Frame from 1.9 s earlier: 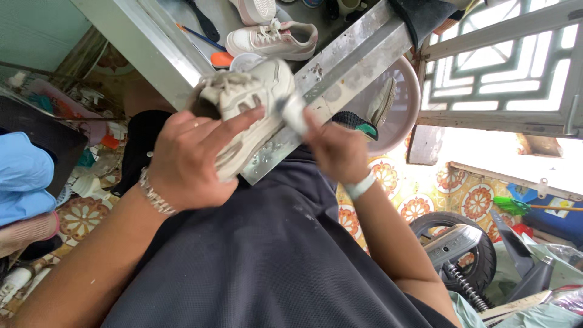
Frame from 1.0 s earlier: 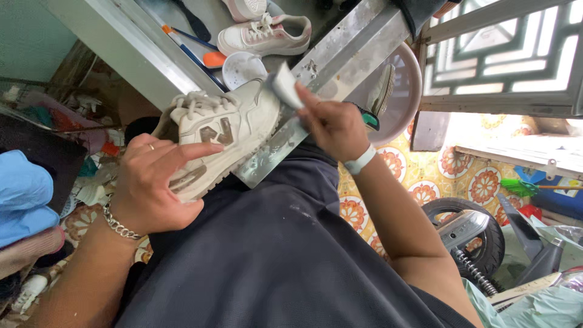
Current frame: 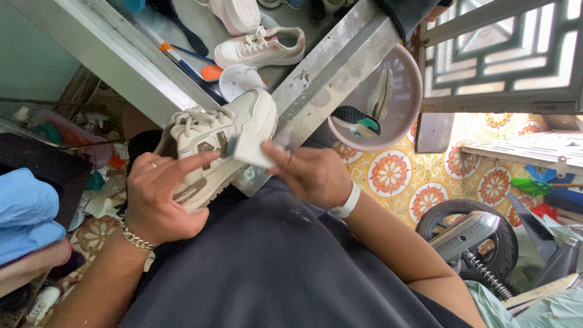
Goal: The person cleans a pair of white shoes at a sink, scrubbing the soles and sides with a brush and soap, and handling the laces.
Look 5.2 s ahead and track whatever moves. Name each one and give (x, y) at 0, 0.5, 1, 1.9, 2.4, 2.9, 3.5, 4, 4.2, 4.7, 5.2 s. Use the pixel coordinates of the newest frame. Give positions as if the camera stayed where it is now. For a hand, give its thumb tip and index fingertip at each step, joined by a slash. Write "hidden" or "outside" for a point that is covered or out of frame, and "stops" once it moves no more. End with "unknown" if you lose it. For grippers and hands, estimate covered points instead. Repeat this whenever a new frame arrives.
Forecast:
cream sneaker with brown N logo: (221, 141) (228, 101) (239, 98) (224, 101) (233, 100) (240, 88) (225, 112) (262, 120) (256, 117) (249, 124) (261, 134)
white flat scrub brush: (252, 152) (268, 108) (262, 147) (272, 141) (288, 148) (311, 140) (314, 146) (323, 102) (288, 122) (299, 103) (299, 128)
left hand: (202, 196)/(214, 156) (246, 154)/(216, 117) (254, 158)/(236, 104) (256, 149)/(239, 113) (273, 150)/(257, 98) (269, 157)/(282, 111) (320, 87)/(330, 70) (298, 72)/(296, 63) (291, 59)/(290, 51) (276, 65)/(271, 52) (305, 82)/(300, 48)
right hand: (282, 159)/(276, 129) (276, 146)/(270, 116) (280, 166)/(270, 138) (286, 167)/(278, 140) (304, 171)/(298, 144) (321, 158)/(321, 132) (330, 158)/(332, 128) (324, 130)/(327, 103) (310, 142)/(311, 113) (306, 135)/(307, 104) (319, 146)/(318, 117)

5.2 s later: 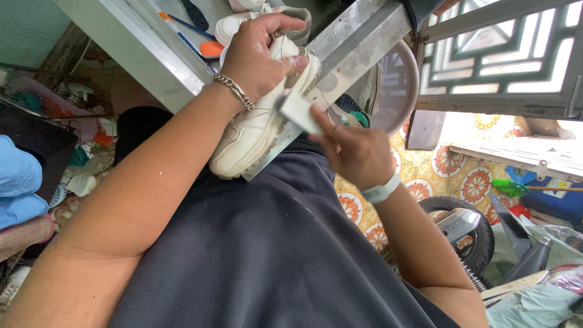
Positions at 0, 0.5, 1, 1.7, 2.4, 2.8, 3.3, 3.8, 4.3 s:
cream sneaker with brown N logo: (259, 117) (262, 117) (267, 118) (277, 121) (278, 120) (268, 121) (270, 106) (209, 4) (182, 76)
white flat scrub brush: (299, 112) (300, 111) (306, 114) (266, 176) (267, 176) (301, 124) (340, 44) (359, 34) outside
left hand: (308, 65)/(305, 28) (313, 65)/(313, 28) (315, 67)/(315, 32) (320, 69)/(308, 37) (323, 71)/(315, 37) (316, 73)/(318, 41) (306, 56)/(315, 19) (207, 61)/outside (122, 138)/(134, 114)
right hand: (319, 132)/(319, 101) (323, 132)/(323, 100) (311, 150)/(311, 121) (282, 205)/(282, 177) (288, 201)/(287, 173) (314, 155)/(315, 126) (347, 76)/(355, 48) (353, 63)/(370, 36) outside

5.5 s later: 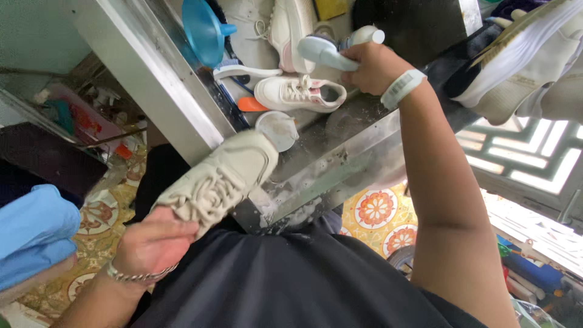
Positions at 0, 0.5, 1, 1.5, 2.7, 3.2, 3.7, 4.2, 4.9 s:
cream sneaker with brown N logo: (219, 182) (228, 192) (249, 222) (269, 197) (271, 214) (274, 202) (282, 193) (270, 192) (272, 192)
pale round-headed brush: (325, 53) (335, 102) (347, 163) (285, 220) (295, 203) (312, 204) (289, 245) (350, 201) (300, 236)
left hand: (188, 215)/(214, 179) (162, 193)/(232, 164) (200, 227)/(245, 193) (274, 241)/(271, 245) (258, 243)/(282, 217) (259, 238)/(274, 223) (271, 250)/(268, 252) (277, 243)/(281, 249) (286, 245)/(284, 245)
right hand: (343, 77)/(339, 64) (281, 140)/(283, 137) (337, 203)/(354, 173) (301, 243)/(306, 221) (314, 228)/(319, 206) (311, 236)/(316, 218) (314, 258)/(318, 238) (349, 229)/(370, 212) (331, 249)/(348, 231)

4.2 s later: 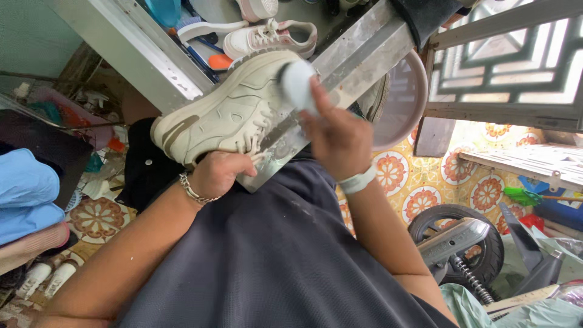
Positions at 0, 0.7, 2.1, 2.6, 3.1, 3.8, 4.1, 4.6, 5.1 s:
pale round-headed brush: (300, 87) (258, 134) (285, 25) stops
left hand: (249, 165)/(254, 169) (262, 171)/(261, 173) (139, 113)/(233, 90) (148, 103)/(233, 89) (147, 107)/(233, 78) (162, 104)/(252, 88) (162, 100)/(254, 87) (158, 98)/(248, 83) (159, 95)/(250, 82)
right hand: (305, 115)/(313, 80) (293, 144)/(299, 110) (242, 141)/(242, 117) (242, 131)/(244, 125) (353, 40)/(358, 26) (267, 115)/(271, 132) (270, 115)/(265, 100) (257, 135)/(260, 125) (320, 104)/(319, 102)

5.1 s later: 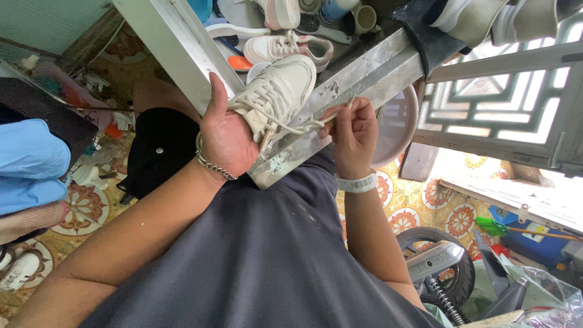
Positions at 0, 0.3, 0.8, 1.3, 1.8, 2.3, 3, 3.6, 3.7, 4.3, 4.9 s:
cream sneaker with brown N logo: (271, 98) (272, 97) (272, 101) (274, 98) (273, 102) (255, 73) (258, 155) (272, 155) (272, 158) (261, 119) (248, 111)
left hand: (208, 70)/(286, 75) (209, 71)/(288, 74) (216, 72)/(291, 78) (212, 76)/(288, 73) (230, 88)/(287, 81) (213, 59)/(248, 47) (241, 77)/(295, 99) (278, 116)/(297, 151) (281, 126)/(297, 155) (253, 137)/(268, 122) (270, 146)/(276, 139)
right hand: (346, 106)/(344, 104) (309, 116)/(321, 96) (387, 99)/(360, 114) (261, 133)/(265, 126) (273, 141)/(277, 132) (376, 204)/(362, 211) (275, 144)/(264, 134) (355, 99)/(329, 137) (339, 111)/(289, 114) (335, 116)/(337, 107) (270, 150)/(272, 141)

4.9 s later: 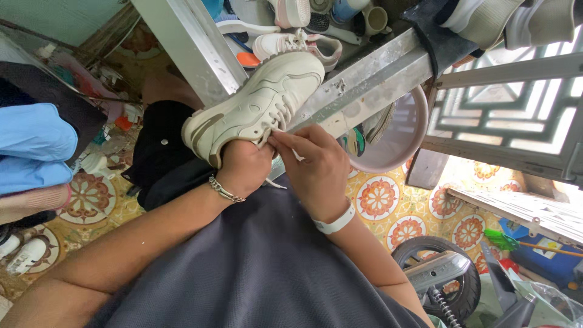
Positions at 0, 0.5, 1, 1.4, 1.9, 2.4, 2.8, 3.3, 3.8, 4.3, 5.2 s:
cream sneaker with brown N logo: (255, 105) (265, 97) (257, 100) (267, 115) (276, 141) (270, 114) (268, 119) (270, 120) (265, 95) (269, 104) (262, 110)
left hand: (275, 141)/(282, 134) (275, 137)/(283, 127) (274, 141)/(283, 130) (274, 149)/(285, 135) (269, 160)/(271, 152) (267, 132)/(281, 115) (278, 151)/(291, 141) (272, 134)/(290, 120) (228, 69)/(257, 72) (262, 83)/(280, 97) (278, 136)/(290, 127)
right hand: (275, 141)/(277, 133) (280, 126)/(286, 121) (284, 133)/(288, 135) (371, 109)/(377, 122) (379, 19)/(385, 45) (281, 131)/(286, 125) (276, 144)/(284, 142) (272, 160)/(284, 148) (307, 241)/(328, 216) (304, 228)/(325, 230) (282, 129)/(285, 118)

